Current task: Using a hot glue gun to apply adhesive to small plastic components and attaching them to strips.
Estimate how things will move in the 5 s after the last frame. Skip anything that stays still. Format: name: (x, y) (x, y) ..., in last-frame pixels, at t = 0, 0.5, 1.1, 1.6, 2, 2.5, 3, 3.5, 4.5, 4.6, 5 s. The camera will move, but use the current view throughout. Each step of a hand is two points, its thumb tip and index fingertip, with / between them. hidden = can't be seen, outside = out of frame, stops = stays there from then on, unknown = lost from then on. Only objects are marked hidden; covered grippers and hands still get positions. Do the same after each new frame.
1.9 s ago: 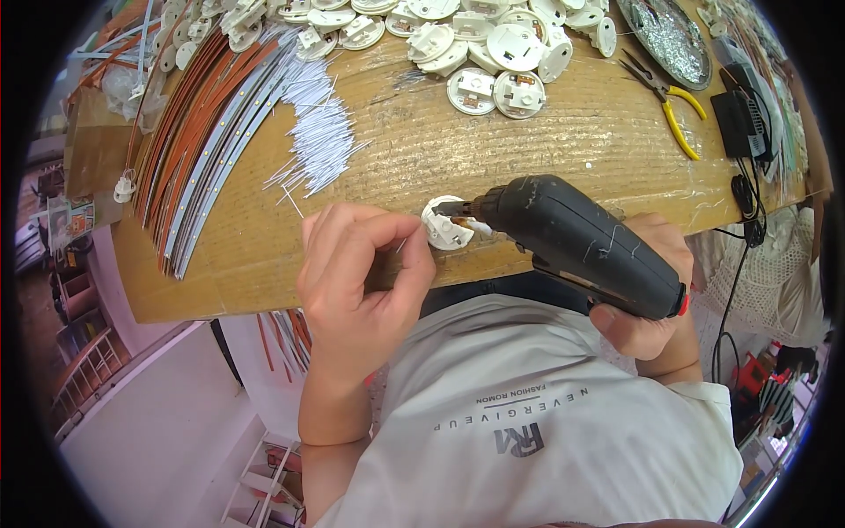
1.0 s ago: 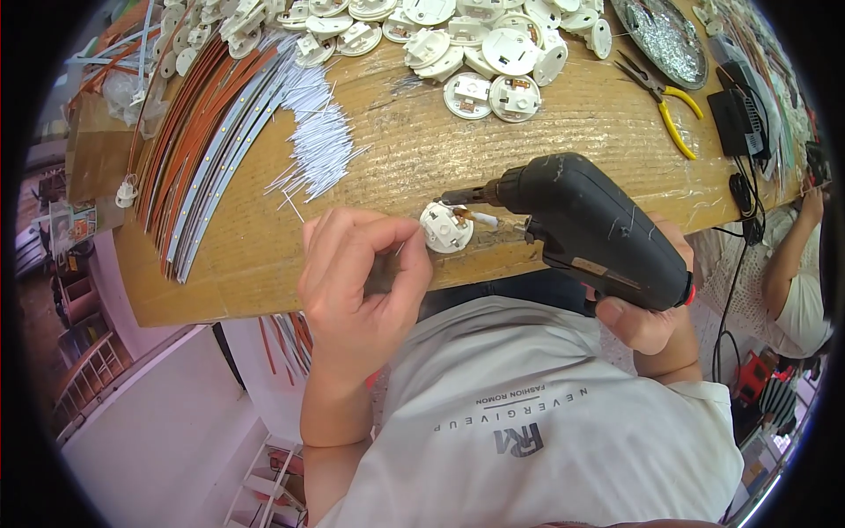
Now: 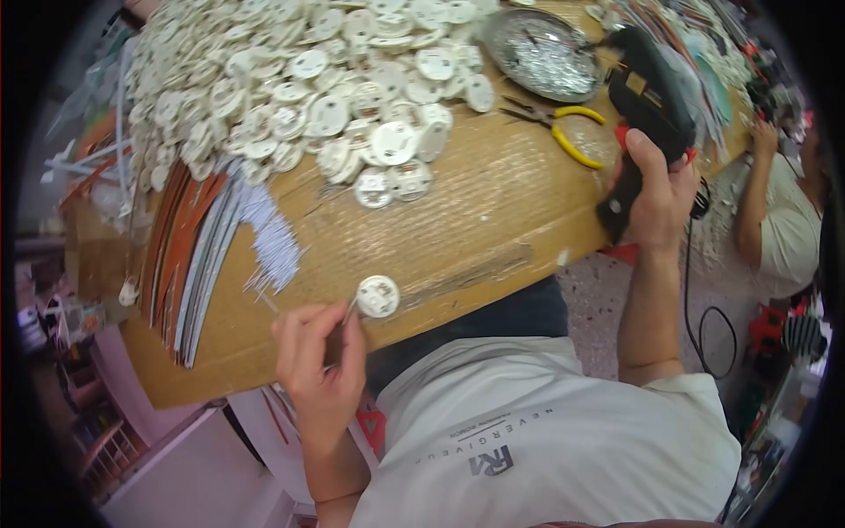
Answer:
black soldering gun with red trigger: (650, 106) (474, 215) (411, 232) (467, 181) (509, 188) (533, 203) (510, 269) (502, 268) (516, 258) (527, 254) (537, 234)
left hand: (350, 319)/(344, 307) (355, 312)/(352, 306) (377, 293)/(371, 285) (372, 295)/(367, 292) (364, 294)/(362, 290) stops
right hand: (647, 136)/(634, 126) (478, 292)/(451, 250) (420, 322)/(394, 286) (453, 273)/(427, 233) (505, 268)/(459, 220) (532, 295)/(485, 255) (524, 340)/(520, 317) (522, 334)/(508, 314) (530, 333)/(511, 304) (537, 330)/(514, 294) (539, 317)/(521, 281)

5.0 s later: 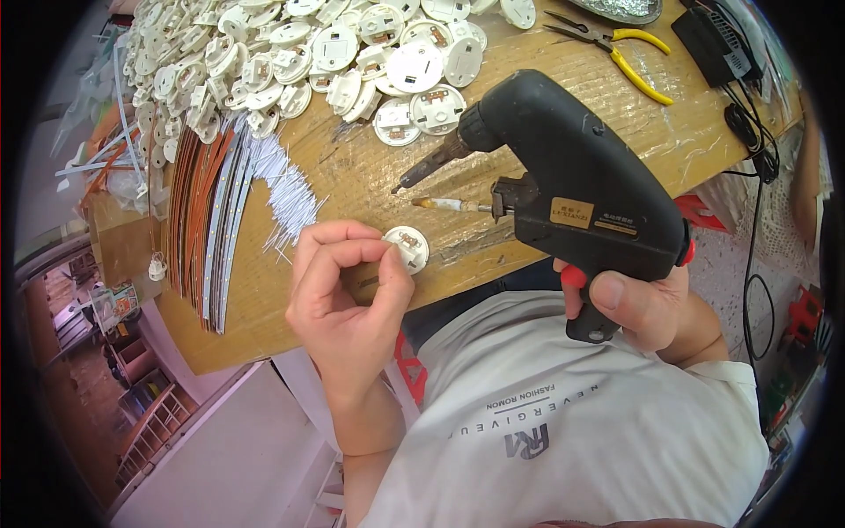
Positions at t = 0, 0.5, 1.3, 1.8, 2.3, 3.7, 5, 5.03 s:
black soldering gun with red trigger: (590, 178) (551, 170) (576, 95) (475, 130) (477, 129) (574, 141) (656, 142) (648, 147)
short white wire: hidden (387, 234) (371, 249) stops
thin LED strip: hidden hidden hidden hidden hidden (463, 277) (405, 305) (405, 305)
left hand: (392, 253)/(383, 248) (384, 240)/(379, 233) (236, 213)/(228, 210) (206, 192)/(200, 169) (192, 180)/(189, 178) (454, 305)/(466, 272) (418, 296)/(412, 293) (414, 293)/(409, 292)
right hand: (591, 283)/(571, 237) (557, 275)/(533, 239) (588, 193)/(541, 160) (495, 214)/(493, 211) (488, 209)/(498, 215) (547, 250)/(521, 221) (600, 267)/(560, 182) (606, 267)/(569, 180)

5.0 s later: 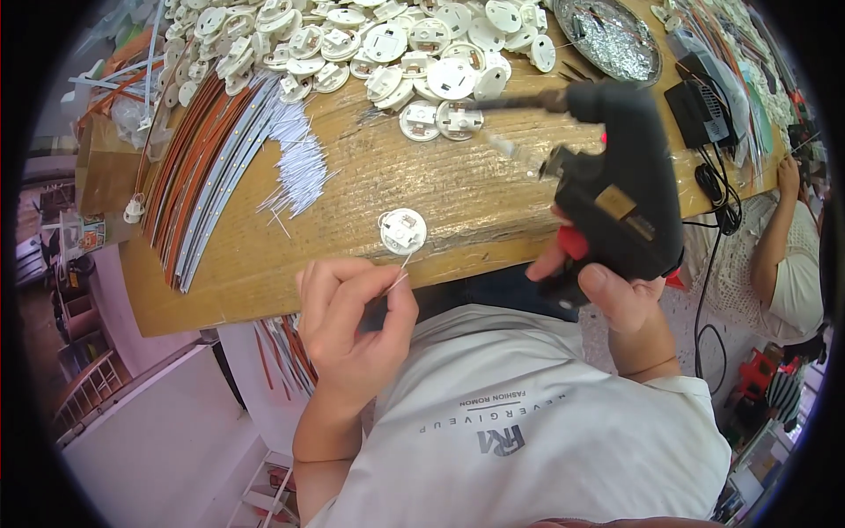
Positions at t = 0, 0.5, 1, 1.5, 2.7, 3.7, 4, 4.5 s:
black soldering gun with red trigger: (627, 182) (559, 274) (548, 284) (543, 287) (508, 238) (511, 219) (513, 224) (572, 216)
thin LED strip: (388, 290) (394, 295) (396, 295) (395, 295) (361, 281) (330, 260) (330, 262) (349, 286)
left hand: (396, 282)/(396, 277) (407, 277)/(401, 271) (408, 279)/(402, 270) (407, 280)/(402, 272) (370, 274)/(369, 257) (335, 257)/(341, 240) (340, 257)/(338, 244) (372, 259)/(368, 248)
right hand: (581, 274)/(556, 202) (573, 311)/(555, 282) (566, 308)/(547, 288) (566, 308)/(549, 287) (524, 301)/(530, 279) (521, 290)/(513, 246) (519, 292)/(516, 253) (561, 286)/(560, 252)

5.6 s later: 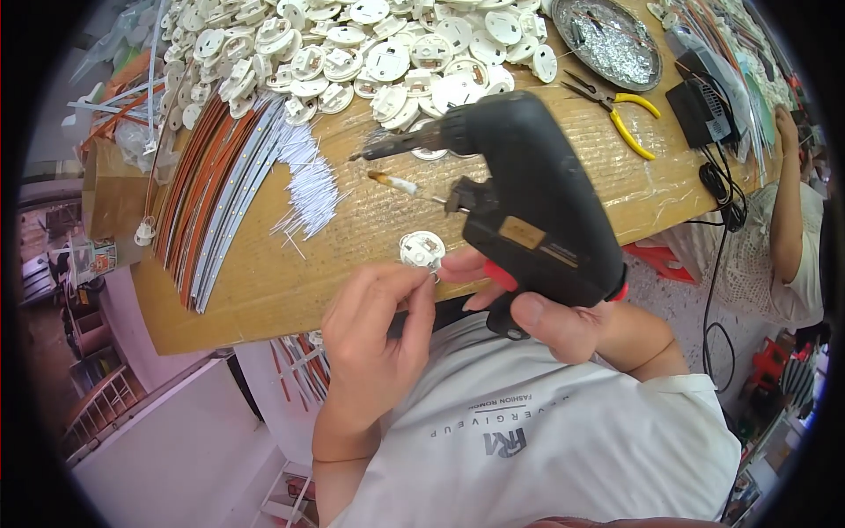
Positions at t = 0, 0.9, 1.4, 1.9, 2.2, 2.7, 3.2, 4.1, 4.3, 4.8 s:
black soldering gun with red trigger: (541, 205) (514, 185) (561, 167) (534, 190) (534, 188) (582, 170) stops
left hand: (423, 283)/(423, 277) (411, 268)/(408, 267) (409, 262)/(410, 261) (411, 276)/(414, 264) (409, 270)/(412, 266) (409, 274)/(410, 265) (408, 275)/(413, 265) stops
right hand: (501, 299)/(472, 242) (506, 270)/(470, 219) (537, 252)/(517, 226) (512, 276)/(508, 248) (515, 275)/(514, 248) (562, 257)/(522, 222) stops

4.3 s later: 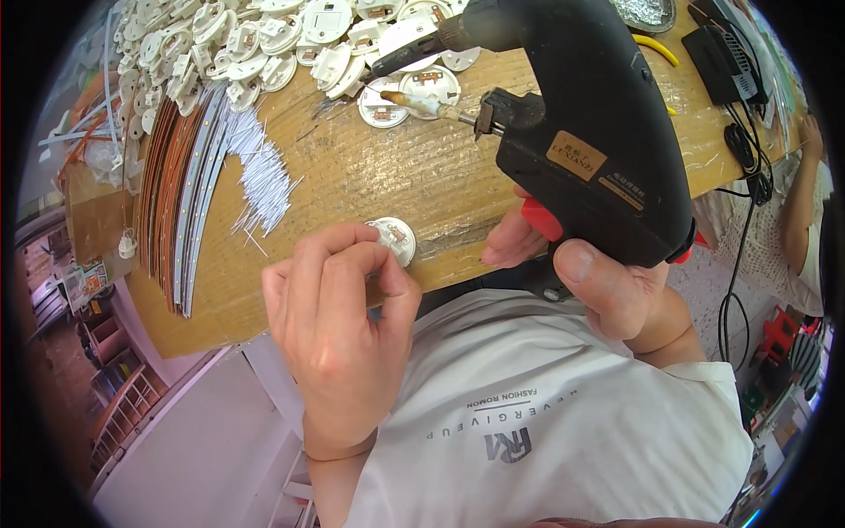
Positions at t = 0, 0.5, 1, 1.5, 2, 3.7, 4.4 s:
black soldering gun with red trigger: (597, 132) (594, 129) (584, 130) (625, 117) (560, 230) (577, 213) (587, 184)
round white plastic base: (391, 243) (391, 242) (390, 243) (389, 243) (391, 243) (392, 243) (376, 254)
left hand: (378, 264)/(379, 260) (383, 267)/(382, 261) (379, 265)/(382, 258) (376, 260)/(375, 257) (383, 263)/(381, 258) (385, 263)/(382, 257) (366, 282)/(357, 279)
right hand: (562, 255)/(518, 191) (560, 253)/(517, 195) (557, 250)/(511, 195) (617, 223)/(539, 180) (570, 311)/(580, 293) (587, 312)/(564, 260) (582, 294)/(562, 228)

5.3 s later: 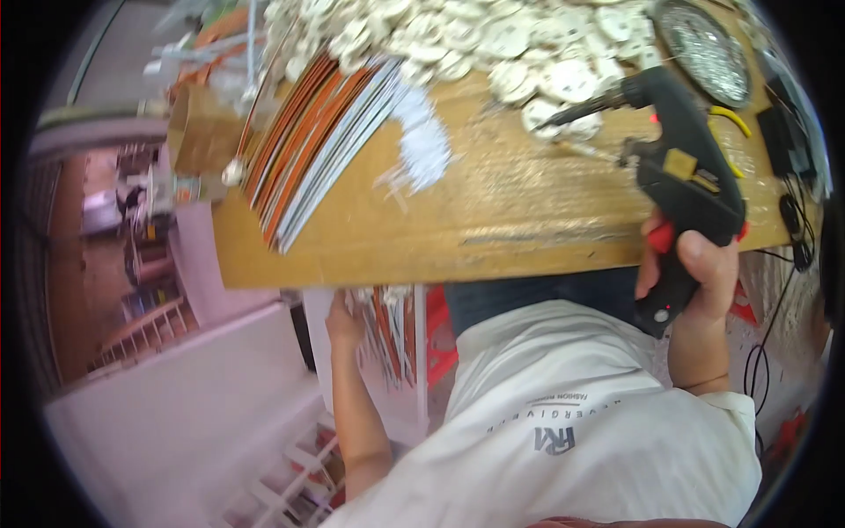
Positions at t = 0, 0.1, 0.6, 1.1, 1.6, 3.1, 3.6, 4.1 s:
black soldering gun with red trigger: (687, 158) (667, 160) (711, 138) (699, 143) (704, 150) (683, 144) (653, 134) (622, 135)
round white plastic base: (508, 79) (508, 79) (508, 79) (513, 83) (516, 136) (532, 225) stops
left hand: (358, 302)/(347, 288) (375, 306)/(359, 282) (421, 173)/(422, 130) (494, 86)/(497, 68) (481, 155)/(501, 125) (446, 165)/(443, 159) (439, 152)/(433, 150) (413, 165)/(418, 146)
right hand: (686, 235)/(651, 207) (673, 233)/(640, 203) (696, 203)/(666, 171) (689, 211)/(662, 169) (694, 220)/(665, 177) (669, 216)/(651, 181) (651, 208)/(637, 197) (623, 207)/(616, 193)

